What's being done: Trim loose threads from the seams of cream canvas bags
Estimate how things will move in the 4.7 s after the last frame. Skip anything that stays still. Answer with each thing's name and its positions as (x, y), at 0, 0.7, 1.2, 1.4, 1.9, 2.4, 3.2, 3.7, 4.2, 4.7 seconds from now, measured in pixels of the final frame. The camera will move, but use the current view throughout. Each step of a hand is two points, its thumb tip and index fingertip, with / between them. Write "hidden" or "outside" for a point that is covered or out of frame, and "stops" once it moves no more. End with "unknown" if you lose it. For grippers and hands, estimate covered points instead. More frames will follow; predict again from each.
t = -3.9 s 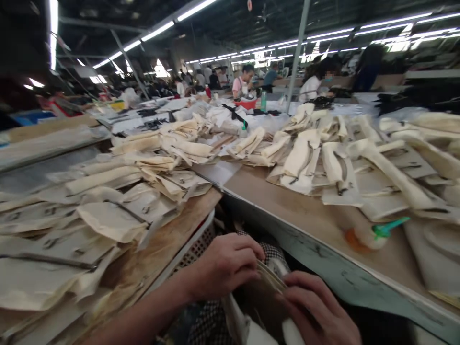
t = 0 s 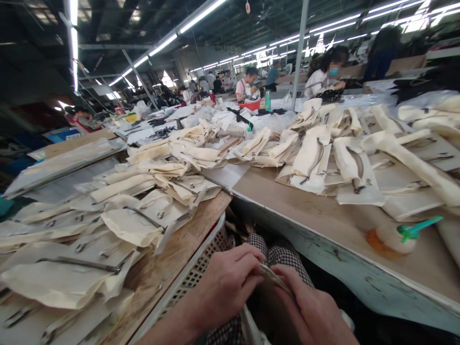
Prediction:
cream canvas bag: (264, 309) (270, 306) (274, 305) (276, 304) (278, 304) (272, 302) (276, 302) (274, 306) (267, 302) (272, 297)
left hand: (259, 277)/(260, 281) (266, 269)/(269, 277) (270, 265)/(274, 272) (271, 266)/(274, 275) (268, 272)/(274, 283) (263, 264)/(268, 273) (269, 264)/(270, 274) (267, 267)/(254, 262) (261, 286)/(259, 259) (258, 273)/(264, 267)
right hand: (281, 289)/(269, 276) (287, 280)/(271, 263) (289, 276)/(278, 279) (284, 273)/(277, 267) (284, 270)/(276, 272) (280, 267)/(274, 272) (288, 268)/(284, 274) (283, 277)/(278, 268) (276, 267)/(273, 281) (292, 272)/(284, 279)

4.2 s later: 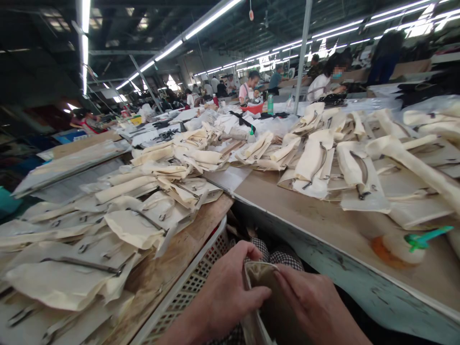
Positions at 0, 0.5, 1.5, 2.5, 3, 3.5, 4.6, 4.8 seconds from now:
cream canvas bag: (267, 310) (273, 306) (266, 305) (269, 302) (268, 303) (272, 300) (273, 297) (274, 295)
left hand: (261, 293)/(260, 266) (259, 280)/(265, 274) (255, 283)/(259, 265) (260, 268)/(266, 272) (276, 285)/(269, 271) (279, 273)/(267, 271) (277, 268)/(274, 271) (276, 266)/(270, 264)
right hand: (277, 274)/(274, 289) (293, 280)/(286, 286) (272, 271)/(270, 278) (280, 267)/(275, 275) (276, 266)/(275, 276) (278, 276)/(275, 276) (280, 269)/(271, 275) (278, 269)/(271, 270)

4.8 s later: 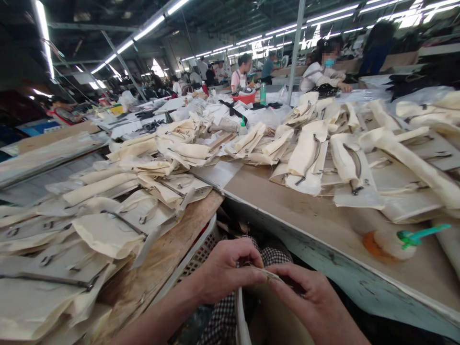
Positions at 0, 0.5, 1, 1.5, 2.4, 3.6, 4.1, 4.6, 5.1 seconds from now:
cream canvas bag: (264, 312) (261, 314) (265, 321) (267, 323) (267, 325) (268, 316) (267, 314) (270, 313) (277, 315)
left hand: (266, 278)/(261, 275) (261, 274)/(263, 283) (263, 280)/(268, 288) (262, 277)/(269, 284) (262, 280)/(268, 292) (259, 278)/(264, 286) (254, 278)/(261, 274) (261, 275)/(261, 271) (264, 275)/(265, 270)
right hand: (269, 280)/(261, 281) (271, 282)/(260, 278) (273, 286)/(260, 279) (274, 288)/(260, 278) (277, 283)/(264, 277) (278, 281)/(270, 278) (282, 280)/(271, 278) (278, 272)/(278, 277) (279, 270)/(274, 273)

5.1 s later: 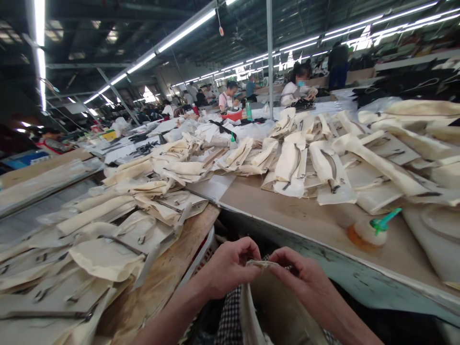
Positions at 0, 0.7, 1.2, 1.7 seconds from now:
left hand: (259, 273)/(259, 268) (257, 274)/(260, 278) (253, 279)/(258, 280) (253, 281)/(256, 282)
right hand: (271, 266)/(268, 270) (274, 278)/(271, 278) (275, 278)/(272, 277) (272, 274)/(273, 275)

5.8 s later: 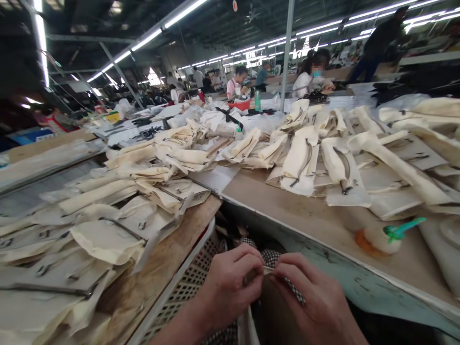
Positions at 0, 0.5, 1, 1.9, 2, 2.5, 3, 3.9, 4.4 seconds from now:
left hand: (256, 275)/(263, 283) (258, 281)/(265, 292) (256, 280)/(262, 289) (257, 273)/(263, 281) (258, 273)/(263, 281) (261, 270)/(265, 279) (261, 273)/(258, 282) (267, 270)/(269, 272) (266, 270)/(267, 273)

